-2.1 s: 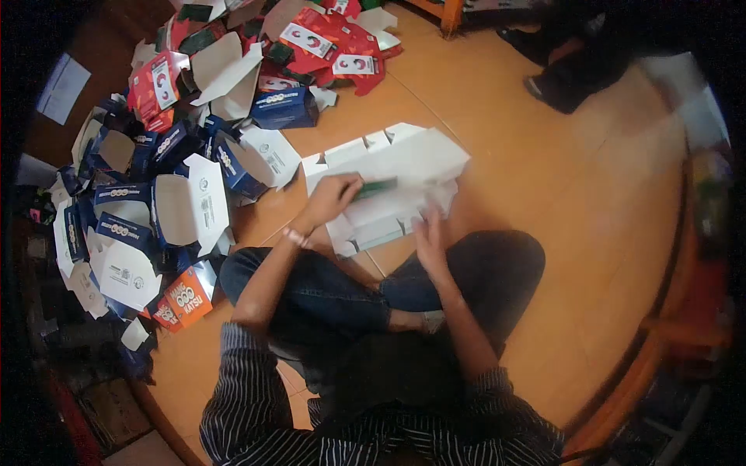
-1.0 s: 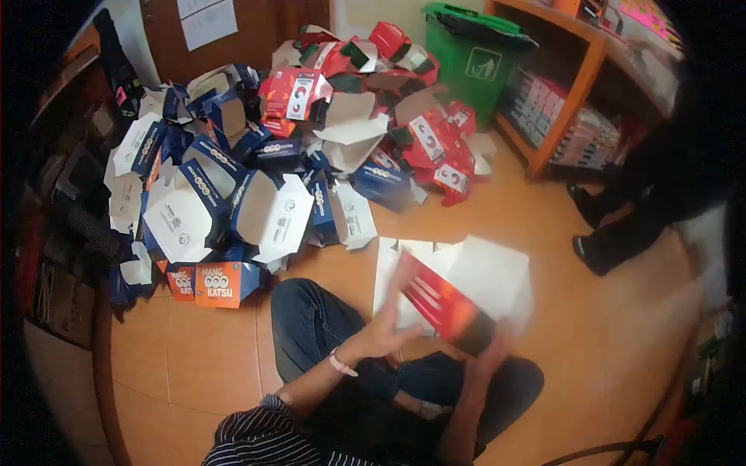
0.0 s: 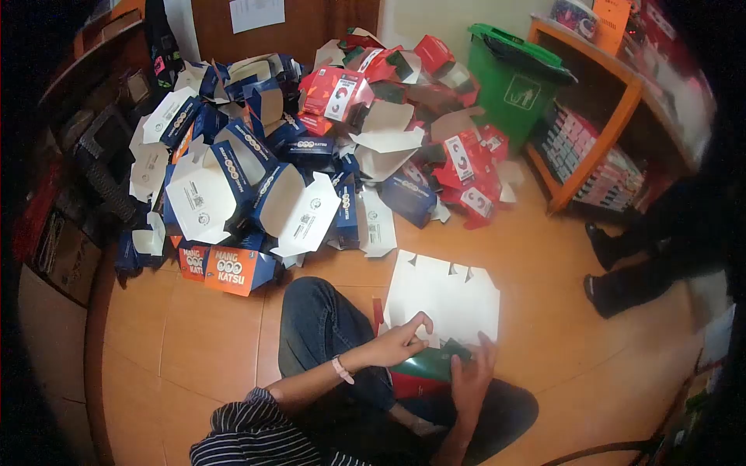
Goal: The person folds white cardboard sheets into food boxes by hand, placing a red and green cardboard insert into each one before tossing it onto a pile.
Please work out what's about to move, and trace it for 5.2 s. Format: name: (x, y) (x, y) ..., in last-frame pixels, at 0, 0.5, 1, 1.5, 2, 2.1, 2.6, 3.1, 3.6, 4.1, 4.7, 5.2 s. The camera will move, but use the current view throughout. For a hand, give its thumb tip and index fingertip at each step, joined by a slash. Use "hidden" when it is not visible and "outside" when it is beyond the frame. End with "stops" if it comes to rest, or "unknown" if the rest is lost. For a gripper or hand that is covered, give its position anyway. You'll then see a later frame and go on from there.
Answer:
red and green cardboard food box: (425, 355) (439, 349) (463, 313) (474, 305) hidden hidden hidden hidden hidden hidden hidden hidden
red and green cardboard food box: hidden hidden hidden hidden (444, 304) (444, 304) (444, 304) (450, 320) (418, 327) (475, 311) (439, 349) (434, 350)
left hand: (427, 344)/(427, 333) (427, 368)/(429, 353) (447, 354)/(445, 339) (452, 362)/(463, 341) (385, 73)/(363, 40) (422, 204)/(426, 176) (411, 334)/(423, 328) (427, 318)/(427, 318) (399, 321)/(408, 309) (445, 334)/(454, 295) (426, 346)/(429, 339) (438, 350)/(444, 338)
right hand: (460, 358)/(468, 349) (467, 362)/(465, 362) (491, 359)/(491, 376) (491, 350)/(483, 361) (521, 341)/(535, 334) (504, 350)/(520, 344) (490, 364)/(505, 356) (472, 335)/(482, 325) (430, 330)/(429, 325) (494, 338)/(486, 340) (469, 348)/(471, 331) (443, 359)/(449, 348)

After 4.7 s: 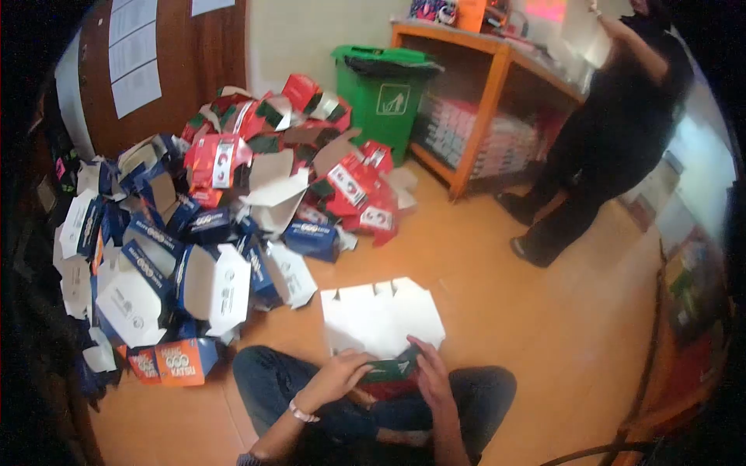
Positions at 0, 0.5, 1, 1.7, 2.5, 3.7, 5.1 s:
red and green cardboard food box: (387, 367) (383, 369) (407, 357) (394, 298) hidden (216, 115) (216, 115)
red and green cardboard food box: hidden hidden hidden hidden (384, 325) (362, 358) (419, 336)
left hand: (372, 370)/(372, 363) (387, 368)/(388, 355) (391, 373)/(387, 360) (368, 325)/(363, 300) (373, 369)/(384, 350) (347, 385)/(349, 387) (410, 349)/(405, 332)
right hand: (415, 355)/(410, 339) (396, 374)/(396, 362) (425, 367)/(426, 367) (435, 350)/(448, 338) (454, 375)/(456, 371) (366, 372)/(367, 362) (440, 354)/(434, 358)

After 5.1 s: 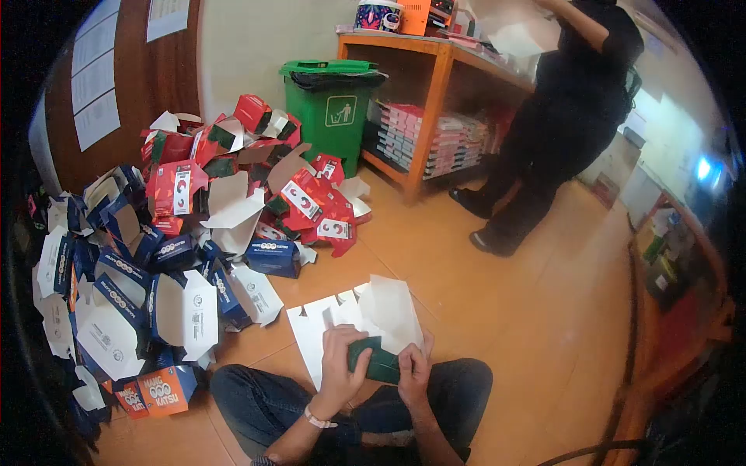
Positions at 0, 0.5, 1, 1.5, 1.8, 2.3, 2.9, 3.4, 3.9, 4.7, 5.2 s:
red and green cardboard food box: (382, 338) (384, 331) (358, 377) (368, 379) (370, 353) (365, 331) (357, 322) (352, 323) (269, 174) hidden hidden
red and green cardboard food box: hidden hidden hidden hidden hidden hidden hidden hidden (343, 327) (367, 332) (345, 340)
left hand: (369, 350)/(361, 334) (326, 347)/(295, 319) (354, 384)/(356, 383) (358, 386)/(358, 371) (353, 377)/(339, 358) (370, 370)/(364, 358) (359, 365)/(353, 361) (367, 359)/(356, 350) (273, 227)/(240, 201) (344, 346)/(341, 347) (323, 359)/(325, 350)
right hand: (401, 352)/(398, 357) (445, 338)/(437, 330) (404, 371)/(401, 356) (378, 377)/(378, 374) (399, 370)/(408, 376) (407, 355)/(414, 366) (410, 337)/(412, 349) (394, 349)/(401, 358) (395, 328)/(411, 315) (400, 370)/(401, 361) (348, 351)/(352, 338)

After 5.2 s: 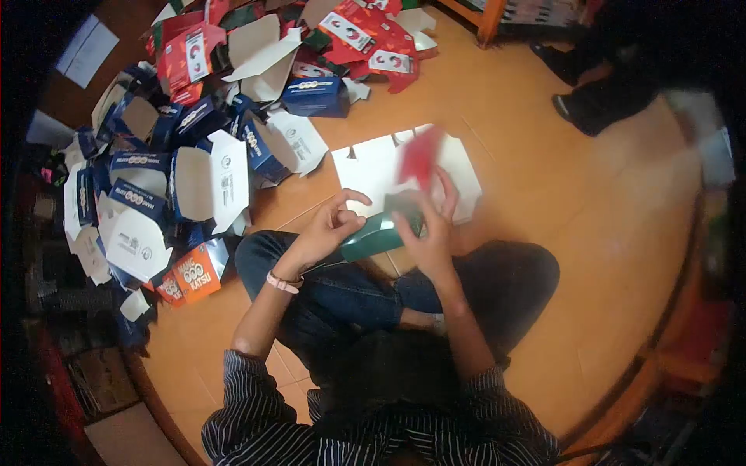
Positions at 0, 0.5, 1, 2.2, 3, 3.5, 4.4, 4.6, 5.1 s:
red and green cardboard food box: (390, 210) (374, 212) (413, 203) (375, 243) (367, 186) hidden hidden hidden hidden
red and green cardboard food box: hidden hidden hidden hidden hidden (398, 179) (434, 186) (400, 225) (407, 225)
left hand: (364, 223)/(367, 211) (351, 219)/(344, 217) (354, 193)/(300, 160) (385, 248)/(371, 226) (400, 245)/(397, 223) outside (388, 200)/(385, 202) (371, 234)/(377, 235) (344, 240)/(344, 227)
right hand: (398, 216)/(404, 198) (434, 206)/(440, 213) (536, 212)/(513, 185) (449, 250)/(460, 263) (424, 238)/(445, 252) (503, 185)/(518, 174) (447, 222)/(463, 198) (417, 218)/(420, 205) (428, 222)/(433, 218)

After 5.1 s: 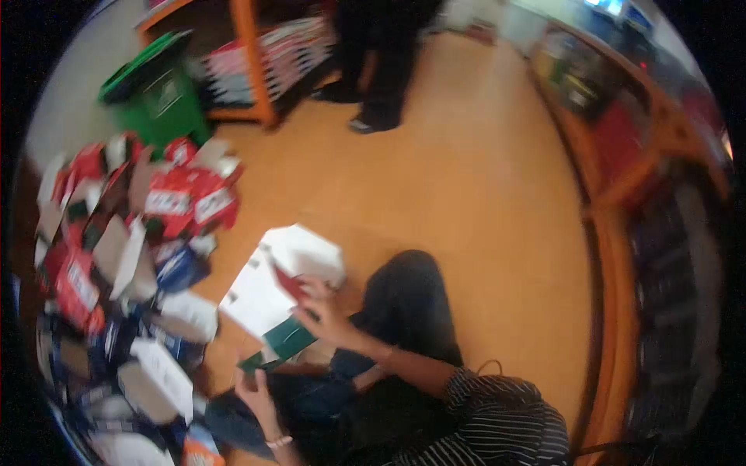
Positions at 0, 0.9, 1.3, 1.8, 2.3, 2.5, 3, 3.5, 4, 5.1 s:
red and green cardboard food box: (283, 326) (293, 329) (279, 353) (265, 345) (236, 316) (206, 328) hidden hidden hidden hidden
red and green cardboard food box: hidden hidden hidden hidden hidden hidden (277, 290) (277, 290) (287, 281) (298, 337)
left hand: (258, 366)/(254, 357) (290, 355)/(291, 355) (292, 337)/(279, 320) (292, 349)/(267, 343) (293, 346)/(276, 336) (250, 351)/(223, 333) (301, 323)/(278, 292) (306, 331)/(297, 312) (260, 315)/(263, 315) (264, 360)/(263, 340)
right hand: (292, 313)/(295, 308) (321, 313)/(307, 303) (314, 319)/(307, 302) (317, 314)/(321, 317) (303, 315)/(324, 319) (260, 322)/(270, 312) (322, 287)/(323, 269) (347, 296)/(347, 285) (314, 285)/(310, 268) (293, 326)/(289, 322)

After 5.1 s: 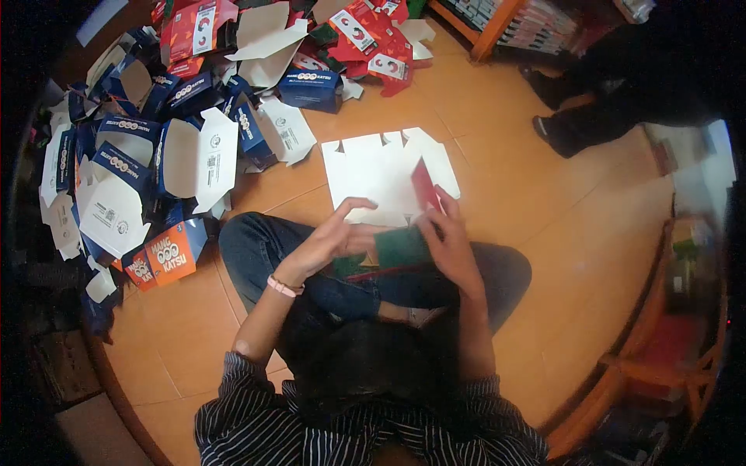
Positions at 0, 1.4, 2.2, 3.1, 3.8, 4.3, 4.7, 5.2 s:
red and green cardboard food box: (396, 236) (397, 224) (388, 234) (420, 180) hidden hidden hidden hidden
red and green cardboard food box: hidden hidden hidden hidden (393, 177) (400, 181) (426, 191) (394, 210)
left hand: (368, 232)/(375, 213) (388, 254)/(401, 237) (392, 220)/(385, 203) (405, 234)/(405, 219) (353, 54)/(343, 11) (381, 216)/(379, 211) (373, 201)/(371, 205) (335, 221)/(340, 201)
right hand: (416, 227)/(413, 221) (480, 227)/(490, 211) (419, 236)/(424, 220) (447, 230)/(453, 248) (453, 219)/(463, 209) (469, 242)/(478, 237) (434, 207)/(443, 194) (405, 207)/(408, 207)

